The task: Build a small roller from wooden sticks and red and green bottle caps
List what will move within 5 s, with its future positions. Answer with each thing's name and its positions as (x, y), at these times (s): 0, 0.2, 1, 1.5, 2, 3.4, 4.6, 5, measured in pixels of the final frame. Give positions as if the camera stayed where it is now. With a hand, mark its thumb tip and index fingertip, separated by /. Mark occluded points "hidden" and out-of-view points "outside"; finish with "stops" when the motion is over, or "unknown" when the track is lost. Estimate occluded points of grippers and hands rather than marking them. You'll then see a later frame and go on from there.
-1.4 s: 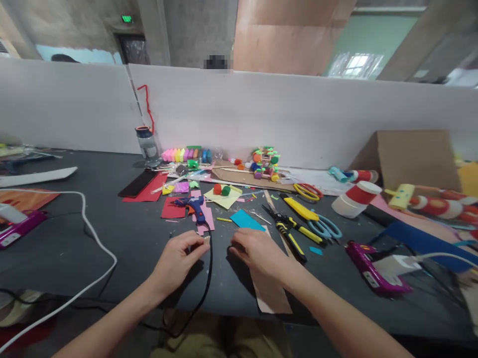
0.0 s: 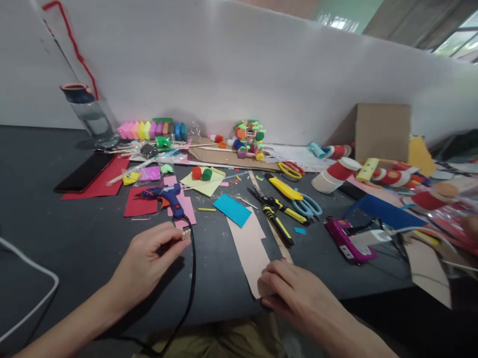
beige cardboard sheet: (249, 247) (248, 233) (221, 214) (226, 205) (223, 221) stops
blue paper rectangle: (232, 209) (230, 201) (226, 200) (234, 190) (232, 196) stops
short wooden stick: (185, 235) (192, 235) (202, 222) (196, 222) (212, 235) (216, 220) (218, 231) (213, 230)
left hand: (188, 238)/(179, 252) (195, 238)/(187, 252) (202, 226)/(195, 238) (196, 225)/(191, 235) (215, 238)/(202, 255) (218, 227)/(221, 221) (220, 241)/(228, 222) (219, 244)/(227, 220)
right hand: (263, 291)/(265, 292) (264, 272)/(261, 277) (229, 246)/(232, 243) (230, 231)/(232, 227) (234, 245)/(233, 244) (233, 229)/(233, 233) (222, 236)/(214, 228) (218, 221)/(209, 226)

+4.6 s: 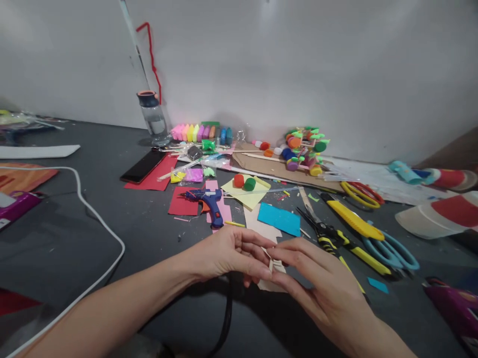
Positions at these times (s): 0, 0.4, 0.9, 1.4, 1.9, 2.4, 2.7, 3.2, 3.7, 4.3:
short wooden stick: (270, 265) (264, 261) (269, 281) hidden hidden hidden (260, 278) (260, 274) (261, 273) (258, 252)
left hand: (275, 282)/(281, 254) (274, 286)/(282, 252) (284, 309)/(273, 259) (284, 320)/(270, 272) (269, 290)/(265, 259) (278, 294)/(270, 261) (274, 296)/(266, 261) (275, 289)/(264, 251) (269, 289)/(271, 252) (265, 271)/(261, 236)
right hand: (276, 273)/(264, 259) (272, 253)/(259, 255) (219, 206)/(224, 210) (196, 199)/(197, 193) (196, 200)/(198, 194) (194, 190)/(198, 186) (195, 198)/(196, 192) (191, 185)/(194, 179) (274, 179)/(278, 172) (260, 195)/(265, 192)

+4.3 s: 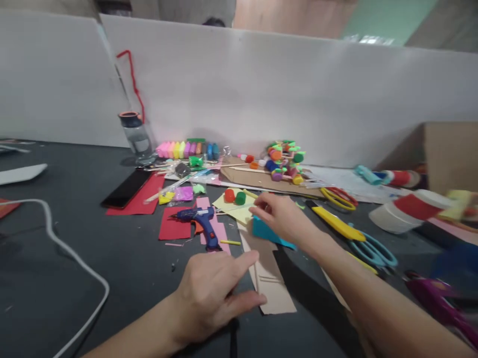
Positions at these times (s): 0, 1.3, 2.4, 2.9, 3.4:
blue hot glue gun: (201, 220) (230, 193) (295, 246) (304, 251) (282, 243)
short wooden stick: (257, 277) (223, 234) (232, 235) (240, 249) (263, 270)
left hand: (266, 298)/(258, 258) (231, 245)/(223, 221) (238, 248)/(235, 218) (246, 262)/(243, 231) (269, 290)/(269, 249)
right hand: (249, 209)/(254, 206) (223, 199)/(223, 207) (303, 252)/(287, 260) (276, 267)/(277, 270) (260, 260)/(260, 262)

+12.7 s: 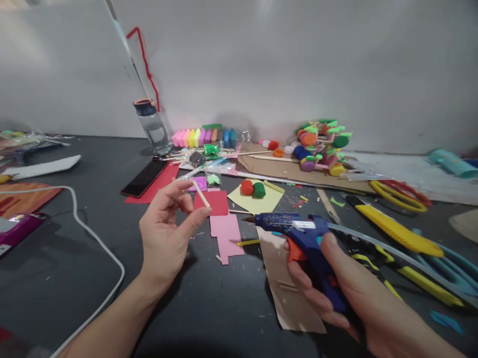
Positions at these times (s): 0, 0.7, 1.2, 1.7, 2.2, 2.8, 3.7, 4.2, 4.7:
short wooden stick: (201, 194) (216, 206) (272, 281) (279, 286) (279, 284) (279, 287) stops
short wooden stick: (288, 284) (288, 284) (288, 284) (290, 274) (287, 282) (285, 284) (285, 286) stops
left hand: (209, 205)/(193, 182) (221, 219)/(208, 194) (265, 287)/(268, 261) (275, 295)/(276, 267) (276, 292)/(278, 268) (274, 296)/(277, 271) (274, 295)/(277, 272) (284, 299)/(276, 270) (291, 305)/(279, 272)

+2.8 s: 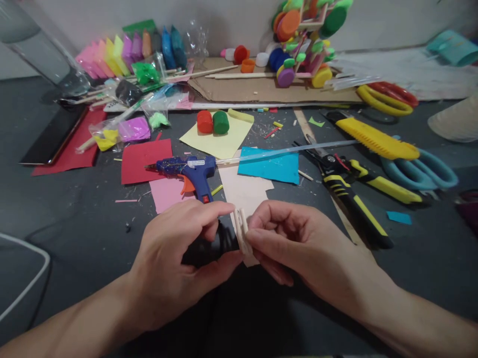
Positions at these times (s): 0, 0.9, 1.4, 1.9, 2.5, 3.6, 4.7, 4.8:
short wooden stick: (238, 231) (239, 233) (240, 234) (239, 235) (240, 238) (242, 246) hidden hidden
short wooden stick: (244, 227) (244, 229) (244, 230) (243, 232) (244, 236) (247, 245) hidden hidden
left hand: (233, 241)/(235, 213) (233, 240)/(234, 214) (243, 243)/(234, 213) (250, 248)/(239, 214) (248, 250)/(242, 216) (237, 250)/(244, 222) (231, 250)/(252, 227) (231, 251)/(248, 228)
right hand: (240, 235)/(255, 242) (235, 245)/(254, 243) (237, 248)/(257, 248) (237, 248)/(255, 251) (228, 256)/(254, 254) (240, 234)/(256, 247) (272, 219)/(276, 229) (272, 221)/(273, 231)

